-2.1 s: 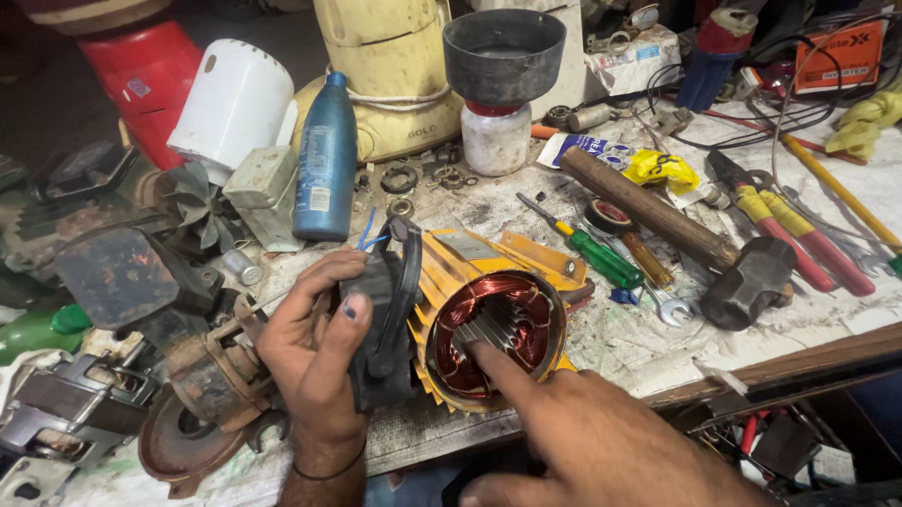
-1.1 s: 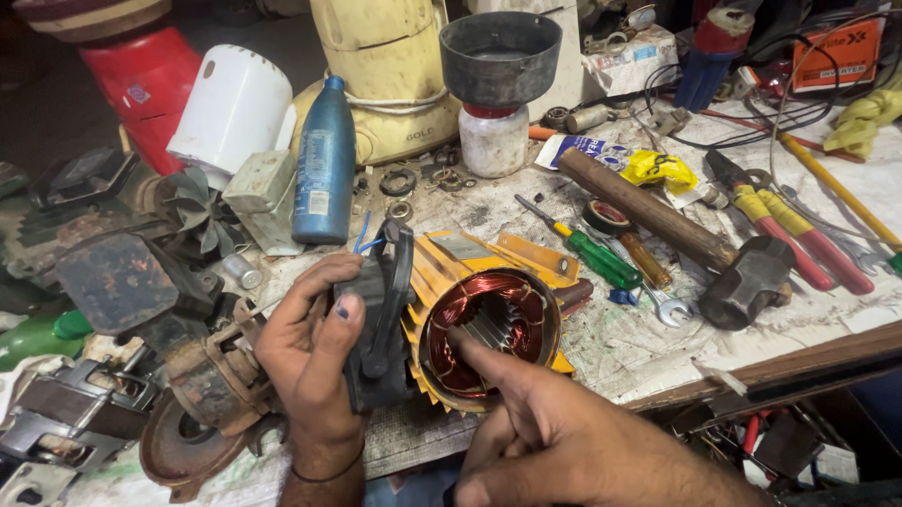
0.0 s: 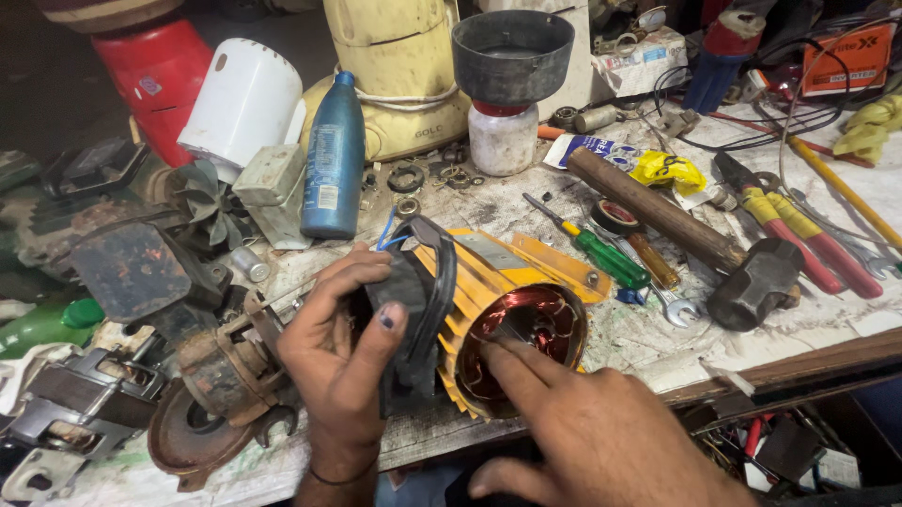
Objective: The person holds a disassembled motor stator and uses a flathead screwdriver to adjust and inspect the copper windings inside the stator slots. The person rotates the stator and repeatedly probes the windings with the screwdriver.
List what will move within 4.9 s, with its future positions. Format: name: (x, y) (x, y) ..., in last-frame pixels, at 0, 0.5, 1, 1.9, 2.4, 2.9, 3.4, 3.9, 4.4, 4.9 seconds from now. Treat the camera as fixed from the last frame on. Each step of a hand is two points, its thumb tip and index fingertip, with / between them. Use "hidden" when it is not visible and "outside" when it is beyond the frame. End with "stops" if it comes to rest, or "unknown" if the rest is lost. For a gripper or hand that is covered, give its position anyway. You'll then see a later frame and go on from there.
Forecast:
left hand: (394, 309)/(385, 271) (410, 300)/(398, 265) (412, 301)/(399, 266) (421, 303)/(407, 266) (415, 293)/(403, 261) (416, 296)/(404, 262) (414, 293)/(402, 261) (414, 299)/(401, 262) (409, 306)/(398, 266) (414, 310)/(401, 267)
right hand: (490, 488)/(505, 351) (578, 401)/(535, 323) (510, 489)/(506, 336) (526, 438)/(530, 353) (600, 443)/(559, 335) (585, 430)/(543, 326) (599, 419)/(562, 317) (552, 484)/(535, 347) (543, 498)/(515, 349) (534, 484)/(522, 357)

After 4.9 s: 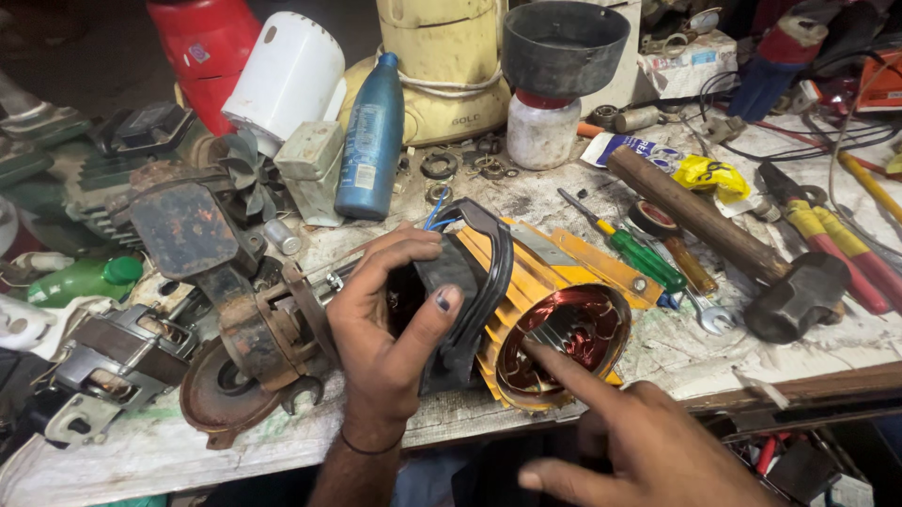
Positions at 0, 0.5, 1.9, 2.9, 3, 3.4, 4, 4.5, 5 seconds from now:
left hand: (448, 295)/(437, 251) (451, 293)/(437, 252) (454, 293)/(440, 251) (456, 294)/(441, 249) (453, 296)/(442, 252) (461, 299)/(445, 252) (475, 302)/(455, 254) (468, 293)/(449, 248) (455, 290)/(440, 246)
right hand: (547, 479)/(542, 353) (567, 423)/(571, 337) (583, 409)/(567, 348) (589, 408)/(574, 352) (607, 414)/(584, 336) (611, 357)/(668, 283) (585, 362)/(590, 258) (584, 362)/(599, 272) (586, 363)/(608, 271)

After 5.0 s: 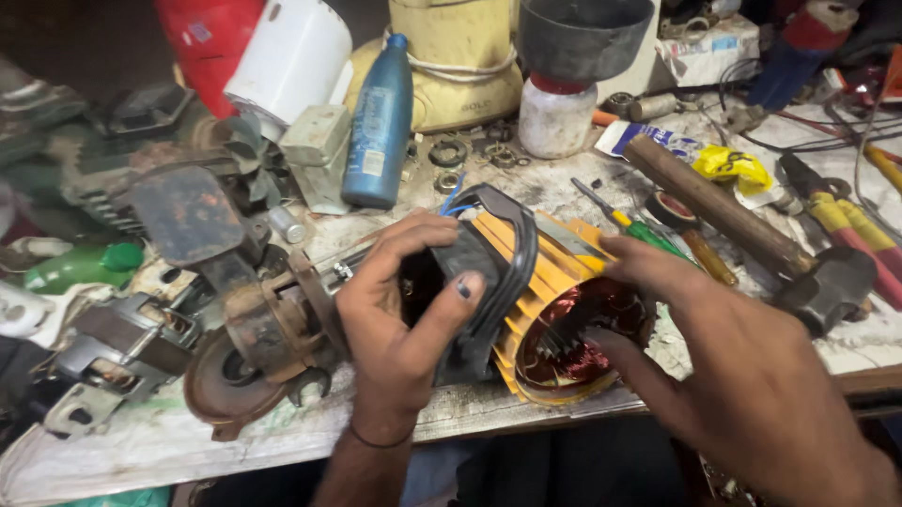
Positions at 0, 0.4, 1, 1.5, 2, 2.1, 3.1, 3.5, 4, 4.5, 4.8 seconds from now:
yellow motor stator with copper windings: (543, 301) (530, 295) (523, 299) (546, 332) (568, 330) (569, 330) (563, 327) stops
left hand: (468, 281)/(453, 235) (430, 252)/(432, 219) (418, 255)/(417, 219) (445, 255)/(419, 207) (590, 359)/(571, 387) (585, 360)/(577, 383) (588, 366)/(582, 376) (588, 365)/(575, 378) (587, 360)/(580, 375) (594, 372)/(599, 347) (597, 373)/(604, 336)
right hand: (603, 359)/(630, 264) (581, 396)/(688, 322) (606, 374)/(634, 364) (618, 399)/(632, 365) (640, 390)/(682, 365) (642, 392)/(681, 363) (629, 388)/(674, 364) (631, 391)/(675, 369) (632, 388)/(679, 364) (629, 390)/(670, 358) (628, 388)/(671, 360)

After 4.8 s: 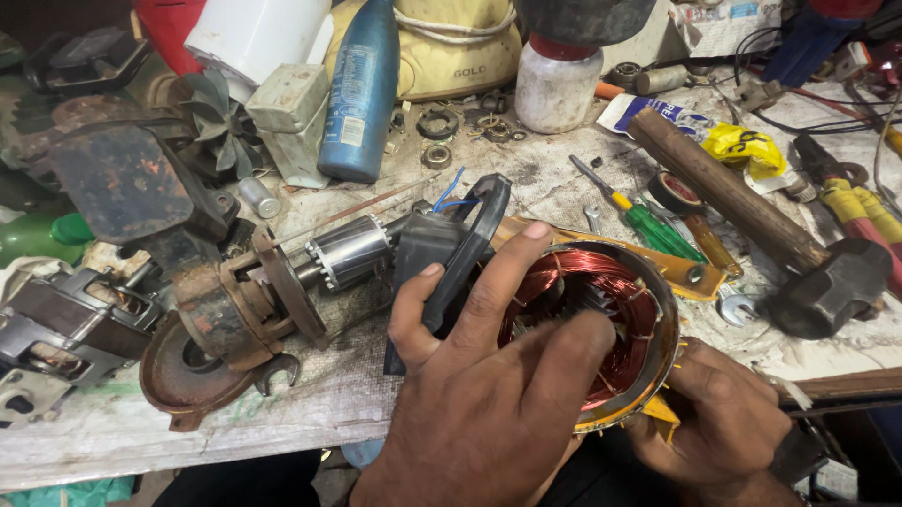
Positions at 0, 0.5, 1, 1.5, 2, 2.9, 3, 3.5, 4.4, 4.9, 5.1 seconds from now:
amber-handled flathead screwdriver: (709, 242) (709, 242) (709, 242) (709, 242) (709, 242) hidden hidden hidden (773, 438) (753, 449) (721, 451)
left hand: (587, 369)/(597, 331) (599, 407)/(604, 338) (582, 392)/(609, 342) (581, 392)/(608, 347) (595, 385)/(617, 347) (580, 419)/(607, 326) (581, 411)/(606, 328) (588, 400)/(602, 335) (599, 375)/(617, 357) (594, 382)/(617, 351) (590, 381)/(614, 350)
right hand: (618, 380)/(664, 352) (618, 382)/(662, 351) (620, 381)/(667, 359) (618, 380)/(666, 360) (620, 371)/(662, 353) (733, 291)/(702, 229) (753, 281)/(750, 238) (787, 340)/(792, 300) (727, 417)/(696, 398) (770, 427)/(691, 406) (714, 466)/(667, 411)

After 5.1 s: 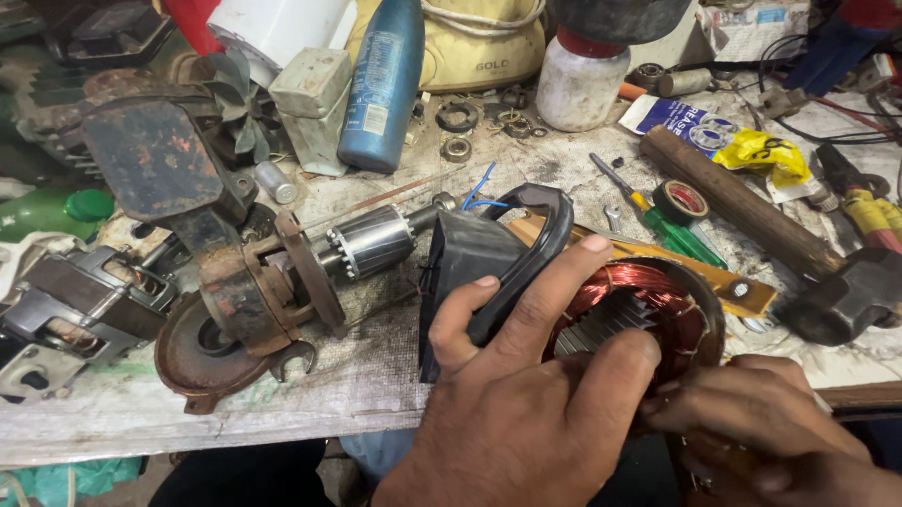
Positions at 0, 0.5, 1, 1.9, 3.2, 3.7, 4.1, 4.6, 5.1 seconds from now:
yellow motor stator with copper windings: (582, 311) (579, 309) (581, 316) (576, 306) (576, 310) (573, 312) (584, 328) (569, 309) (571, 271)
amber-handled flathead screwdriver: (733, 456) (719, 458) (772, 462) (795, 442) (778, 449) (794, 446) (858, 417) (755, 349) outside
left hand: (615, 381)/(640, 351) (613, 372)/(638, 351) (615, 388)/(643, 359) (599, 395)/(628, 364) (603, 390)/(636, 340) (589, 386)/(616, 350) (616, 370)/(651, 266) (597, 427)/(564, 221) (595, 383)/(581, 220)
right hand: (720, 471)/(674, 414) (695, 443)/(692, 417) (727, 441)/(731, 429) (722, 407)/(681, 374) (691, 427)/(726, 419) (660, 393)/(719, 374) (785, 389)/(826, 370) (659, 352)/(698, 262) (722, 310)/(778, 239)

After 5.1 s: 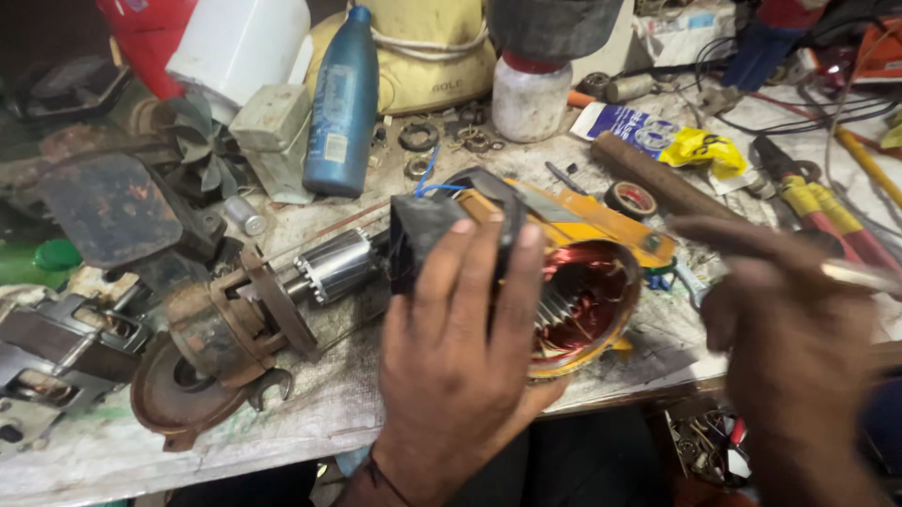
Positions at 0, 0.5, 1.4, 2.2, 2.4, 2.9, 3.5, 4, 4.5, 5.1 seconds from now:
amber-handled flathead screwdriver: (839, 270) (679, 401) (677, 388) (653, 391) (650, 409) (624, 379) (637, 394) (619, 379) (642, 380) (664, 401)
left hand: (565, 381)/(528, 229) (554, 310)/(571, 242) (555, 309)/(565, 250) (558, 309)/(568, 254) (562, 313)/(570, 256) (553, 317)/(564, 256) (556, 310)/(565, 254) (555, 320)/(566, 257) (558, 316)/(567, 259) (570, 313)/(575, 257)
right hand: (677, 299)/(721, 228) (632, 389)/(641, 346) (625, 368)/(630, 354) (598, 386)/(618, 358) (604, 403)/(617, 361) (583, 383)/(601, 354) (605, 401)/(605, 349) (592, 386)/(605, 349) (600, 382)/(615, 347) (627, 404)/(628, 357)

